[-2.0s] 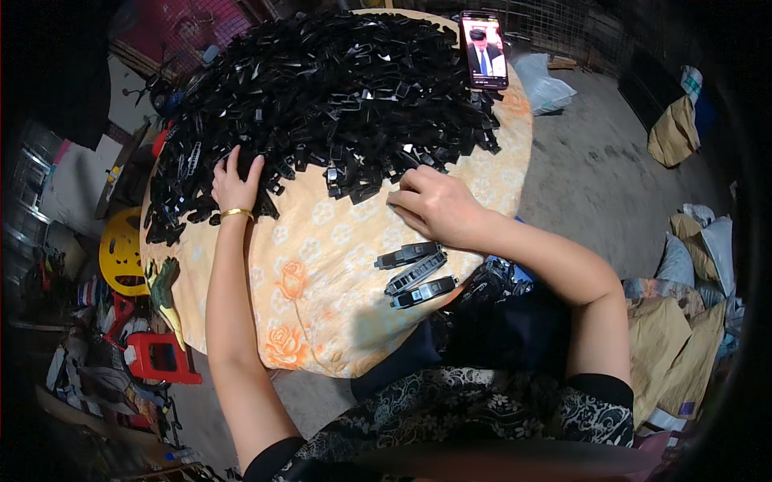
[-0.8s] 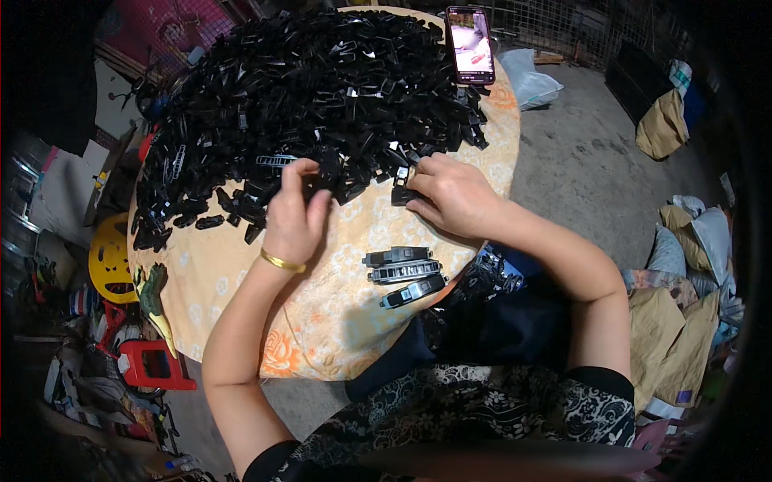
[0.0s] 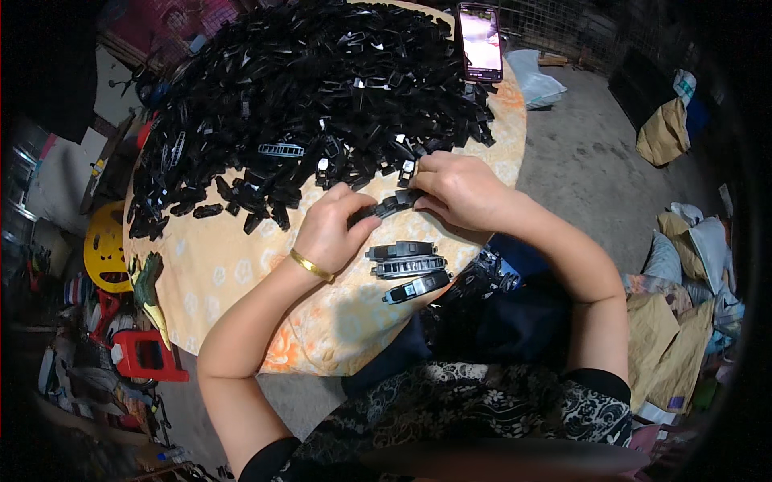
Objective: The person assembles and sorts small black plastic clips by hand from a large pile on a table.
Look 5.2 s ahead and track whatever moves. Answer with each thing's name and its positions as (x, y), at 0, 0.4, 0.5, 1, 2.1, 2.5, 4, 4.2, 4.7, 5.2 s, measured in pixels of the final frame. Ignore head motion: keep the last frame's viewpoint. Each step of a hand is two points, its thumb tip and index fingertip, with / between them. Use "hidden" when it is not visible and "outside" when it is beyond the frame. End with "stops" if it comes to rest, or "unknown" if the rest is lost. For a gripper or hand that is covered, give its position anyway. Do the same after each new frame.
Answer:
black plastic clip: (376, 211) (368, 217) (374, 213) (389, 217) (424, 244) stops
black plastic clip: hidden hidden hidden hidden (364, 201) (391, 216) (398, 217) (406, 227) stops
black plastic clip: hidden hidden hidden hidden hidden hidden hidden hidden (311, 175) (397, 208)
small black plastic buckle: (408, 196) (411, 213) (412, 202) (397, 216) hidden hidden hidden hidden hidden hidden
small black plastic buckle: hidden hidden hidden hidden (428, 202) (433, 191) (408, 213) (412, 225) hidden hidden
left hand: (373, 220)/(372, 198) (356, 208)/(364, 191) (359, 213)/(364, 193) (383, 228)/(376, 216) (350, 211)/(347, 201) (378, 227)/(378, 204) (393, 229)/(384, 218) (391, 227)/(381, 216) (321, 173)/(311, 163) (382, 216)/(381, 196)
right hand: (420, 206)/(423, 190) (419, 223)/(416, 204) (418, 217)/(416, 198) (409, 228)/(403, 209) (429, 215)/(415, 195) (436, 198)/(430, 177) (424, 223)/(417, 204) (421, 230)/(422, 213) (429, 170)/(431, 150) (421, 186)/(418, 165)

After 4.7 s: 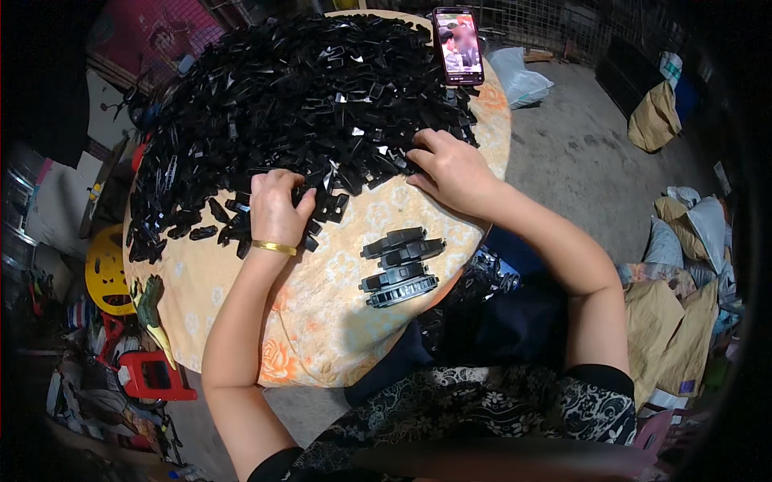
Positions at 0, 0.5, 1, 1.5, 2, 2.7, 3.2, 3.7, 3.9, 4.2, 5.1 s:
black plastic clip: (393, 276) (393, 276) (393, 276) (393, 276) (393, 276) (393, 276) (393, 276) (393, 276) (393, 276) (393, 276) (387, 329)
black plastic clip: (413, 252) (413, 252) (413, 252) (413, 252) (413, 252) (413, 252) (413, 252) (413, 252) (413, 252) (413, 252) (432, 313)
black plastic clip: (394, 241) (394, 241) (394, 241) (394, 241) (394, 241) (394, 241) (394, 241) (394, 241) (394, 241) (394, 241) (431, 294)
black plastic clip: (298, 193) (383, 220) (355, 224) (376, 220) (382, 224) (385, 221) (405, 247) (406, 246) (406, 246) (406, 246) (423, 286)
black plastic clip: hidden hidden hidden hidden hidden hidden hidden (292, 180) (388, 224) (383, 227) (406, 279)
left hand: (307, 191)/(297, 181) (369, 228)/(366, 210) (356, 220)/(357, 205) (369, 231)/(361, 216) (376, 236)/(372, 220) (367, 235)/(359, 223) (311, 202)/(290, 196) (285, 187)/(281, 179) (376, 233)/(375, 219) (373, 240)/(367, 221) (264, 260)/(229, 198)
right hand: (413, 180)/(413, 159) (406, 196)/(401, 176) (421, 219)/(405, 209) (414, 205)/(407, 189) (405, 222)/(387, 205) (410, 225)/(398, 204) (421, 232)/(418, 215) (412, 200)/(406, 184) (398, 199)/(396, 193) (403, 229)/(396, 212) (432, 279)/(428, 260)

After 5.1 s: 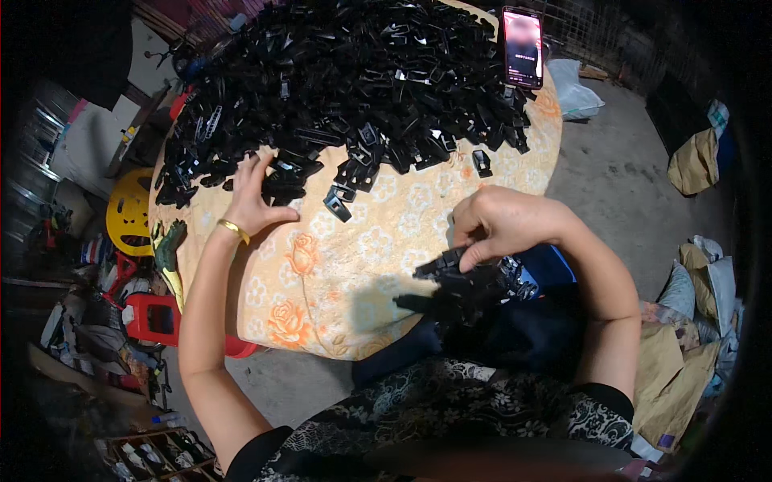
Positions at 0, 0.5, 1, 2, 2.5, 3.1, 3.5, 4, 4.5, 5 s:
black plastic clip: (442, 263) (452, 276) (452, 276) (452, 276) (452, 276) (452, 276) (452, 276) (452, 276) (452, 276) hidden
black plastic clip: hidden hidden hidden (409, 199) (439, 231) (446, 262) stops
black plastic clip: hidden hidden hidden hidden hidden (367, 166) (395, 179) (437, 228) (433, 223) (441, 247)
small black plastic buckle: hidden hidden (485, 177) (463, 240) (458, 228) hidden hidden hidden hidden hidden
left hand: (300, 220)/(276, 154) (410, 202)/(372, 141) (386, 208)/(385, 160) (400, 194)/(400, 164) (422, 244)/(420, 228) (372, 183)/(371, 165) (385, 190)/(381, 168) (414, 246)/(411, 230) (419, 239)/(412, 225) (371, 172)/(371, 148)
right hand: (465, 268)/(464, 250) (463, 174)/(468, 152) (485, 185)/(475, 160) (473, 251)/(463, 233) (472, 242)/(471, 222) (450, 228)/(438, 208) (448, 225)/(434, 213) (457, 223)/(451, 201) (459, 234)/(455, 217) (446, 210)/(450, 189)

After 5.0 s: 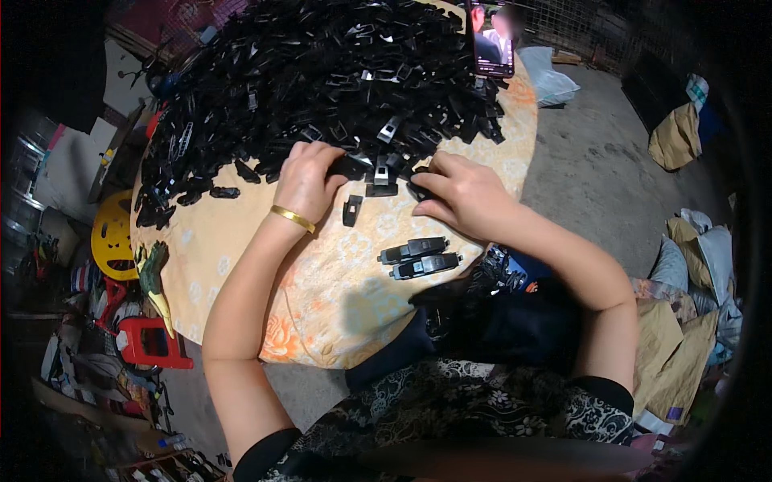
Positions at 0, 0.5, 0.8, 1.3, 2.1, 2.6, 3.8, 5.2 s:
black plastic clip: (346, 167) (406, 217) (400, 225) (407, 222) (449, 261) stops
black plastic clip: hidden hidden hidden hidden (299, 150) (296, 160) (403, 216) (426, 250)
black plastic clip: hidden hidden hidden hidden hidden hidden (260, 206) (266, 188)
small black plastic buckle: hidden hidden (432, 164) (432, 164) (427, 174) (441, 197) (428, 205) hidden
left hand: (341, 178)/(339, 152) (396, 225)/(393, 200) (394, 236)/(393, 209) (394, 237)/(388, 221) (290, 159)/(289, 144) (281, 162)/(285, 145) (384, 218)/(392, 199) (272, 198)/(262, 185)
right hand: (421, 209)/(423, 187) (440, 184)/(435, 167) (435, 228)/(422, 203) (438, 228)/(435, 212) (435, 182)/(435, 173) (450, 205)/(442, 190) (438, 220)/(433, 199) (422, 186)/(420, 165)

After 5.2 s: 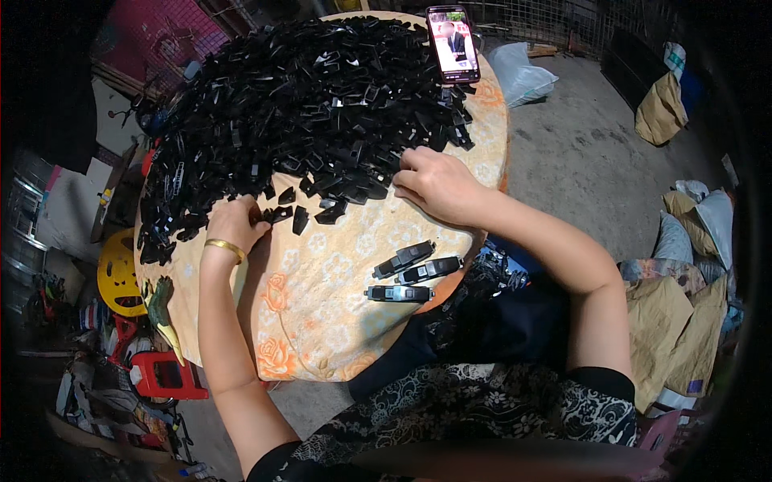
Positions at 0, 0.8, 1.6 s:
black plastic clip: (257, 218) (381, 242) (389, 238)
left hand: (264, 227)/(253, 216) (377, 252)/(367, 237) (383, 248)/(379, 232)
right hand: (401, 201)/(397, 181) (388, 177)/(382, 159) (387, 190)/(373, 161)

